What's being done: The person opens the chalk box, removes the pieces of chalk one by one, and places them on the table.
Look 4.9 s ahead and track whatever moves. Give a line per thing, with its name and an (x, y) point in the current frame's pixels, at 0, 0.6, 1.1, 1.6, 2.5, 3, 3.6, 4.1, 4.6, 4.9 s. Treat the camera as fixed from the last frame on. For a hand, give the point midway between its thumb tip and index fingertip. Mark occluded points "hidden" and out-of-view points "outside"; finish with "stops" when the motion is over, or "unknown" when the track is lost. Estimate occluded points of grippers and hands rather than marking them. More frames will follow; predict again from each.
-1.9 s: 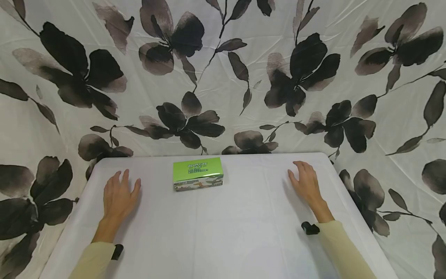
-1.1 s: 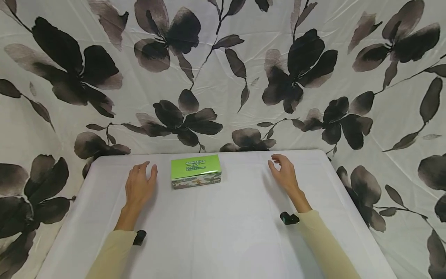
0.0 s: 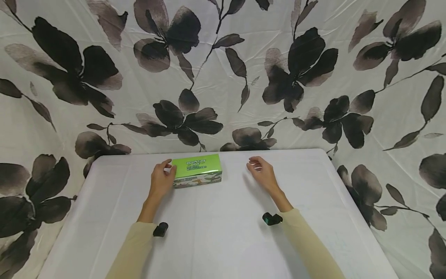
green cardboard chalk box: (197, 171) (205, 172) (215, 176) (218, 178) (222, 188) (223, 192) stops
left hand: (168, 162) (177, 164) (186, 167) (189, 170) (193, 180) (193, 184) (198, 189) stops
right hand: (241, 162) (232, 165) (231, 165) (234, 166) (240, 176) (241, 180) (240, 180) (224, 185) (219, 189) (219, 190)

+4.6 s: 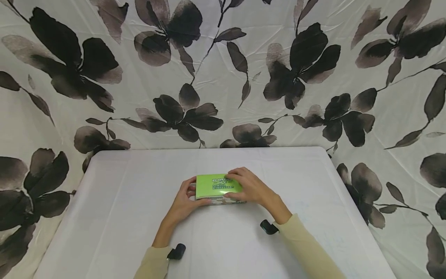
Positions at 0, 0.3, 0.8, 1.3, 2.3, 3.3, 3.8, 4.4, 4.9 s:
right hand: (218, 186) (218, 186) (219, 185) (219, 181) (234, 166) (240, 169) (238, 163) (237, 165) (237, 169)

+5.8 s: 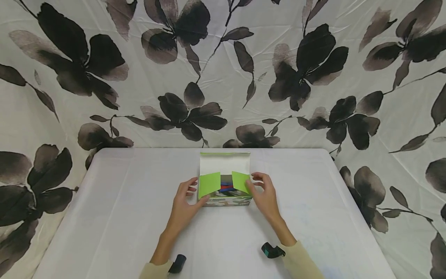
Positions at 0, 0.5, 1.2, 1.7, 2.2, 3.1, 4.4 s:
left hand: (198, 186) (202, 188) (199, 189) (192, 189) (190, 194) (192, 196) (204, 196)
right hand: (242, 177) (236, 188) (240, 186) (248, 187) (251, 189) (248, 195) (236, 185)

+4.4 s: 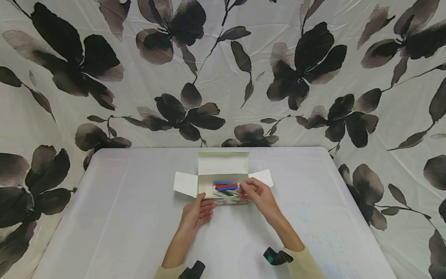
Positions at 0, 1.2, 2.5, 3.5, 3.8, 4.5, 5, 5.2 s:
blue chalk stick: (228, 188) (225, 190) (230, 184) (260, 161) (270, 158) (277, 170) (279, 177) (278, 178)
right hand: (234, 185) (219, 188) (222, 185) (252, 160) (263, 155) (271, 167) (272, 175) (272, 176)

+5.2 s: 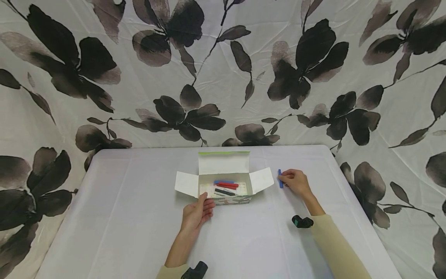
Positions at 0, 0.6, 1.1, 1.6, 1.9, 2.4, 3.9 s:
right hand: (273, 176) (275, 172) (269, 160) (251, 159) (240, 165) (226, 178) (222, 190)

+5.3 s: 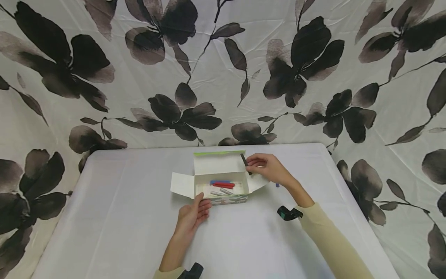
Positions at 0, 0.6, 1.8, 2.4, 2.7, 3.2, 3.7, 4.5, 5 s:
black chalk stick: (247, 164) (270, 156) (285, 177) (281, 178) stops
right hand: (240, 165) (264, 156) (278, 177) (276, 177) (277, 173) (270, 163) (257, 158) (226, 172) (218, 182)

